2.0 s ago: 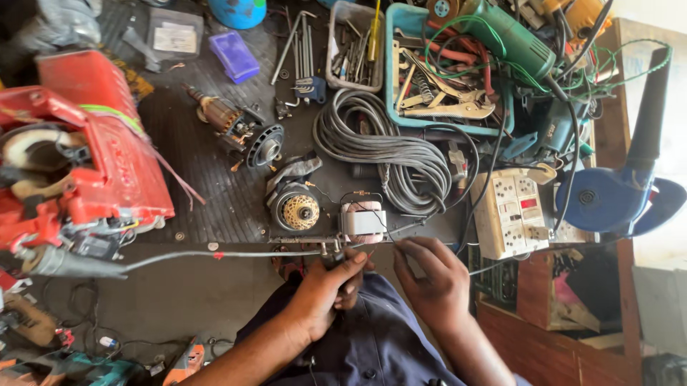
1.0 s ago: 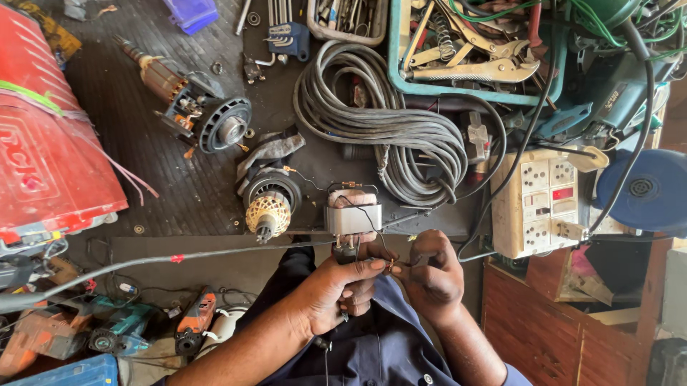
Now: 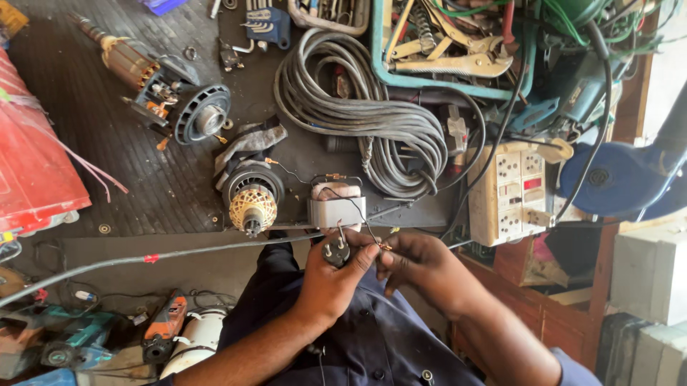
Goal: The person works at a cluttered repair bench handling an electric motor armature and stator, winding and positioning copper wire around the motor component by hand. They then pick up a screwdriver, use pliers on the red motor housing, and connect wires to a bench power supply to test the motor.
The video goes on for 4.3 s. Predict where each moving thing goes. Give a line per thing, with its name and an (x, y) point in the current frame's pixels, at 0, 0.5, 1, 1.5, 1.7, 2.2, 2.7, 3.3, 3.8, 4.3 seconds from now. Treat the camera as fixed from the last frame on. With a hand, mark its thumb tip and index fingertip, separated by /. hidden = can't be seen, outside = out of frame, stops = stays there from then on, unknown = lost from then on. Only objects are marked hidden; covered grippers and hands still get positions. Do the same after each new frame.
black plug with red and black test wires: (336, 251) (335, 249) (335, 252) (311, 284) (310, 293) (291, 331) (254, 302) (318, 212) (316, 183) (314, 161)
left hand: (372, 250)/(373, 250) (372, 245)/(374, 245) (368, 246)/(370, 245) (335, 262)/(339, 246) (331, 280)/(332, 263) (315, 315)/(312, 307) (287, 292)/(294, 287) (329, 204)/(320, 187) (324, 189)/(319, 164) (328, 164)/(315, 162)
right hand: (381, 260)/(377, 253) (387, 243)/(386, 233) (382, 246)/(371, 243) (381, 242)/(379, 240) (380, 248)/(386, 221) (342, 293)/(335, 295) (279, 171)/(280, 151) (348, 173)/(335, 167) (346, 156)/(332, 154) (334, 152)/(334, 141)

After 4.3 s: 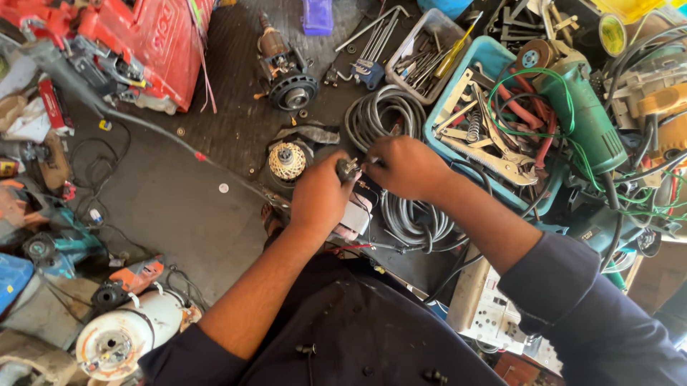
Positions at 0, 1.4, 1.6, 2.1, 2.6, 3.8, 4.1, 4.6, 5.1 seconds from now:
black plug with red and black test wires: (348, 169) (350, 168) (352, 169) (357, 174) (356, 203) (280, 233) (259, 273) (402, 305) (441, 241)
left hand: (356, 177)/(348, 171) (366, 170)/(351, 169) (365, 171)/(349, 175) (361, 187)/(351, 164) (359, 213)/(363, 182) (304, 248)/(323, 242) (279, 299)/(291, 304) (420, 320)/(433, 317) (453, 248)/(455, 232)
right hand: (365, 169)/(370, 164) (370, 171)/(372, 162) (368, 170)/(371, 162) (369, 171)/(369, 165) (399, 224)/(401, 231) (347, 263)/(321, 264) (360, 280)/(360, 271) (438, 247)/(446, 238) (459, 191)/(464, 184)

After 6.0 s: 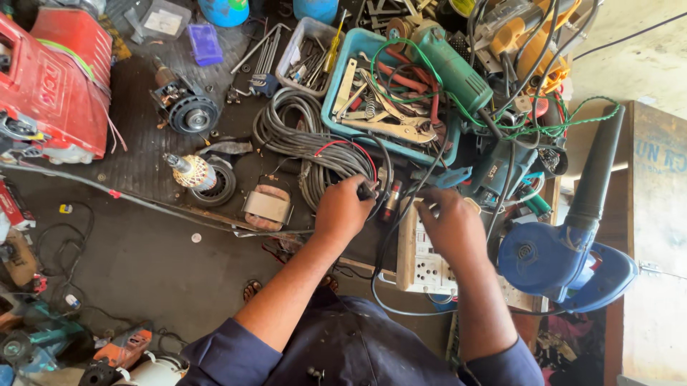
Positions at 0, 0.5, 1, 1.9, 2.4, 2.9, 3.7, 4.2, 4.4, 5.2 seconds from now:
black plug with red and black test wires: (367, 191) (362, 193) (365, 189) (361, 230) (364, 276) (459, 234) (441, 215) (430, 203) stops
metal locking pliers: (395, 130) (375, 125) (383, 101) (347, 129) stops
left hand: (375, 198)/(370, 186) (374, 193)/(367, 194) (377, 188)/(367, 183) (371, 236)/(353, 235) (354, 314)/(344, 238) (241, 298)/(261, 276) (137, 334)/(154, 326) (148, 296)/(158, 284) (194, 288)/(203, 280) outside
right hand: (417, 204)/(421, 195) (386, 134)/(383, 96) (382, 122)/(406, 86) (379, 175)/(385, 176) (360, 294)/(360, 279) (442, 236)/(454, 232) (412, 212)/(433, 204) (204, 302)/(212, 289) (207, 302)/(213, 289) (174, 265)/(183, 257)

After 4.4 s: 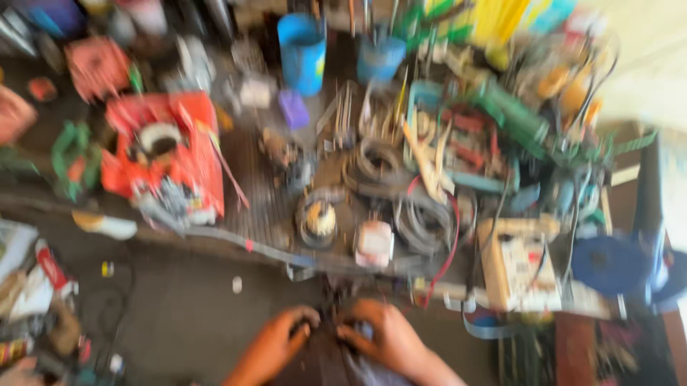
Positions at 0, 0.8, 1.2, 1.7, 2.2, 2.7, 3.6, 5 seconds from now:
screwdriver with green handle and yellow shaft: hidden (144, 119) (144, 119) outside (281, 343) (359, 324) (361, 313) (362, 315)
left hand: (311, 326)/(315, 318) (82, 193)/(79, 186) (129, 126)/(127, 131) (53, 146)/(62, 155) (258, 357)/(282, 340) (223, 332)/(232, 319) (182, 371)/(192, 370) (170, 376)/(180, 372)
right hand: (342, 334)/(342, 323) (282, 306)/(286, 298) (249, 328)/(255, 319) outside/(242, 380) outside (353, 360)/(353, 362) (354, 343)/(360, 349) (363, 345)/(349, 345)

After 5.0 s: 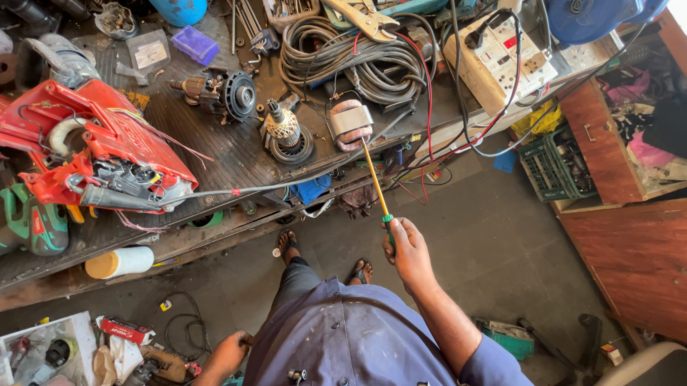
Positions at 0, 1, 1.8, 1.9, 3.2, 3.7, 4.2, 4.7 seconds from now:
left hand: (255, 338)/(262, 332) (255, 340)/(261, 333) (255, 340)/(261, 332) (254, 340)/(261, 332) (255, 340)/(261, 333) (286, 272)/(289, 263) (362, 178)/(371, 183) (364, 180)/(371, 184)
right hand: (394, 220)/(383, 228) (394, 220)/(379, 228) (385, 221)/(373, 229) (385, 221)/(373, 229) (386, 223)/(371, 232) stops

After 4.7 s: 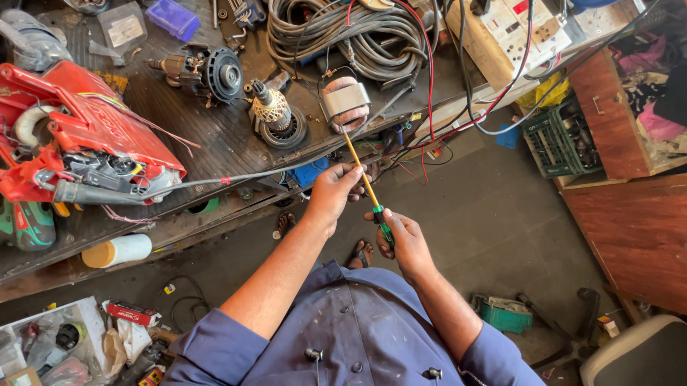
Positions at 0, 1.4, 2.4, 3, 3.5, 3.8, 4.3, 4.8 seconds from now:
screwdriver with green handle and yellow shaft: (370, 190) (380, 184) (379, 183) (381, 182) (378, 183) (369, 186) (371, 185) (394, 227)
left hand: (362, 164)/(369, 168) (320, 252)/(317, 243) (314, 267)/(310, 260) (312, 268)/(310, 261) (311, 268)/(310, 261) (310, 269)/(310, 261) (311, 267)/(311, 259) (381, 262)/(387, 239)
right hand: (386, 210)/(365, 217) (388, 211)/(380, 213) (389, 209)/(380, 211) (390, 208)/(377, 209) (387, 209)/(374, 211) (382, 211)/(368, 212) (385, 212)/(371, 212) (401, 258)/(390, 251)

